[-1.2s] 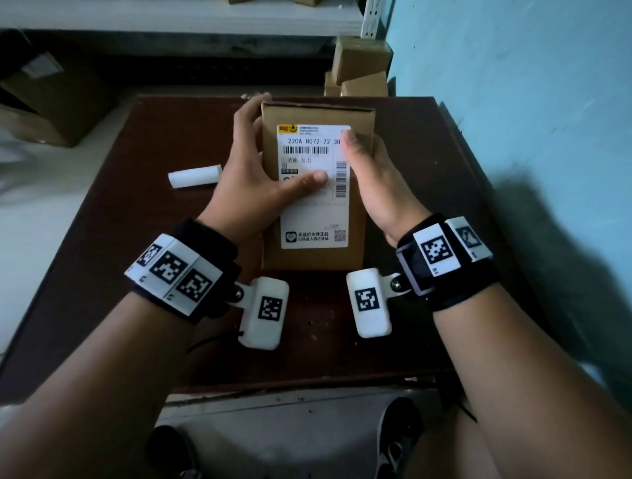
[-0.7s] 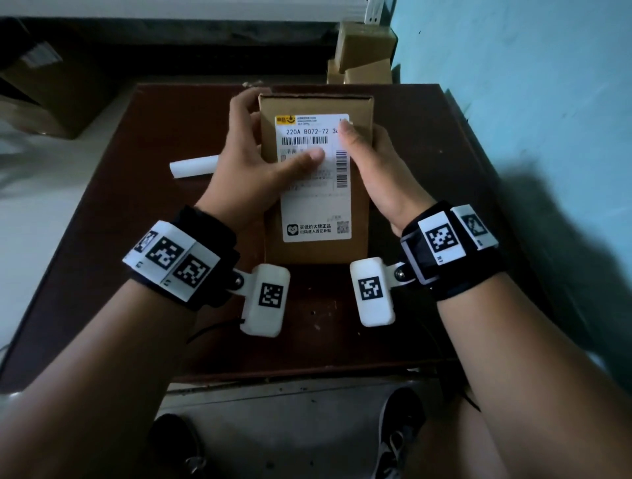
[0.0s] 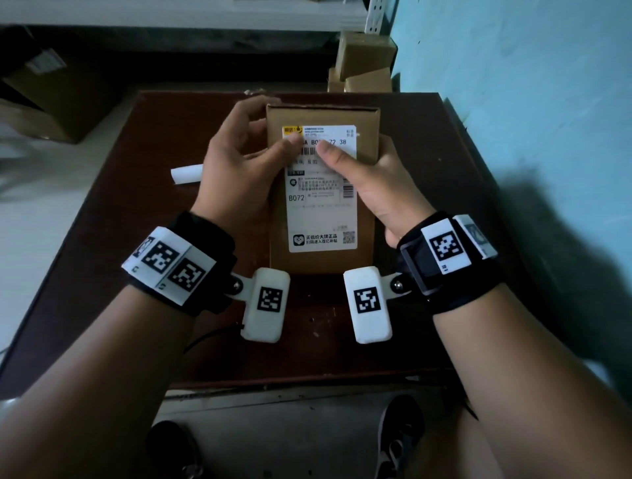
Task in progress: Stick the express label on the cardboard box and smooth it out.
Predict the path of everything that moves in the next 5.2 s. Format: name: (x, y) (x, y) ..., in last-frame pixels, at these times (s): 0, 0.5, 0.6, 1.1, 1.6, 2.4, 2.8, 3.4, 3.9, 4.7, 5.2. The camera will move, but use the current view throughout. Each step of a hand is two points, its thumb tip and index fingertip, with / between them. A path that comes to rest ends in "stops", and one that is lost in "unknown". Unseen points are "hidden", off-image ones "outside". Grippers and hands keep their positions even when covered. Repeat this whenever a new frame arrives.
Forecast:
brown cardboard box with shipping label: (322, 190) (316, 188) (315, 187) (314, 185) (310, 185) (307, 181) (305, 182) (315, 164) (316, 157) (337, 161) (339, 162)
left hand: (298, 139)/(277, 108) (322, 171)/(276, 110) (311, 154)/(273, 111) (317, 166)/(271, 110) (317, 185)/(265, 107) (299, 165)/(258, 102) (277, 138)/(258, 101) (321, 204)/(280, 141) (303, 201)/(286, 144) (312, 207)/(295, 121) (317, 208)/(296, 126)
right hand: (319, 146)/(348, 137) (341, 132)/(354, 135) (330, 134)/(348, 135) (342, 130)/(338, 135) (329, 146)/(340, 137) (319, 157)/(360, 114) (314, 227)/(368, 120) (318, 209)/(375, 113) (316, 202)/(371, 118) (346, 148)/(385, 109) (343, 132)/(384, 101)

